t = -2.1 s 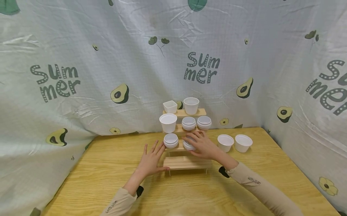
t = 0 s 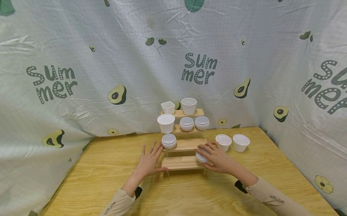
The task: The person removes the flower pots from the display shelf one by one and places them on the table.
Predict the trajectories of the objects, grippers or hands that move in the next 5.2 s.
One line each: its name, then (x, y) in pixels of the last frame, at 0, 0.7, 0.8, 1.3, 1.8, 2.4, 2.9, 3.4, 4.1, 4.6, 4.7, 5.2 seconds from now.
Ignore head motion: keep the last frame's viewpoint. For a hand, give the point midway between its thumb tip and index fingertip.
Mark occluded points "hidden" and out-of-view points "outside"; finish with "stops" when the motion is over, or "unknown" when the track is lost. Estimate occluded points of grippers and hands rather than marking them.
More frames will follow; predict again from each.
small round white ribbed pot: (203, 156) (209, 158) (211, 159) (222, 160) (232, 159) (240, 157) (246, 155) (251, 152) (259, 146) (258, 144) stops
right hand: (195, 157) (203, 159) (204, 160) (214, 161) (224, 160) (232, 157) (239, 155) (245, 152) (252, 146) (251, 143) stops

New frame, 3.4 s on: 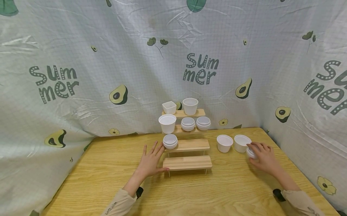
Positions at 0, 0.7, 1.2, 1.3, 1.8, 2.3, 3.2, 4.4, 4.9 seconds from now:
small round white ribbed pot: (253, 152) (260, 146) (259, 144) stops
right hand: (246, 152) (253, 146) (252, 143) (252, 143) (251, 144) (250, 144) (249, 145) (251, 145) (245, 143)

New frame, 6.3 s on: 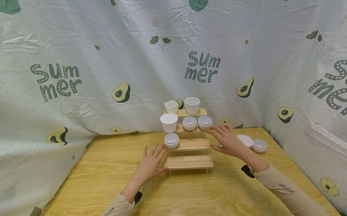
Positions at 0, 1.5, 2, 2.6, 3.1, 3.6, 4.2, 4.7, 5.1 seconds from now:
small round white ribbed pot: (172, 140) (172, 140) (172, 140) (171, 141) (171, 142) (173, 142) (178, 144) (182, 146) (187, 150)
right hand: (206, 139) (173, 144) (167, 144) (167, 144) (166, 145) (168, 145) (172, 148) (176, 149) (180, 152)

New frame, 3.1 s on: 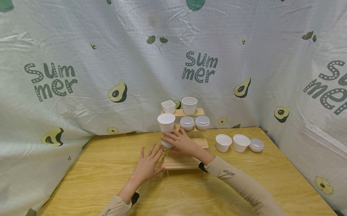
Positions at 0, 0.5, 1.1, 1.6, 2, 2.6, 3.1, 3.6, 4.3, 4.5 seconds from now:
small round white ribbed pot: (169, 142) (170, 142) (175, 144) (180, 146) (184, 150) (196, 153) (207, 158) (215, 160) (224, 159) (225, 159)
right hand: (164, 145) (165, 145) (169, 148) (173, 149) (178, 152) (190, 156) (201, 160) (209, 162) (217, 159) (218, 159)

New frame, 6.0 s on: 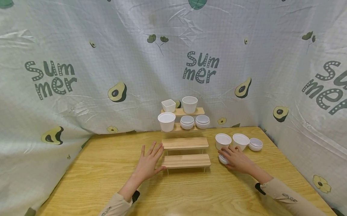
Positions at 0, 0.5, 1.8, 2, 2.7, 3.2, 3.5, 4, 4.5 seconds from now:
right hand: (219, 159) (219, 159) (208, 135) (206, 131) (200, 124) (196, 123) stops

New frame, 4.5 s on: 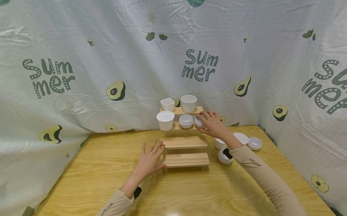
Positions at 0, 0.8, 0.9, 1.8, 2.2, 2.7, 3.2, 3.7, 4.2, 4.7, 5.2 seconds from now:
small round white ribbed pot: (201, 121) (203, 125) (204, 125) (209, 137) (213, 143) (220, 148) (227, 153) (234, 155) (242, 155) stops
right hand: (194, 122) (196, 125) (197, 126) (202, 138) (205, 144) (211, 149) (220, 154) (225, 156) (233, 154) stops

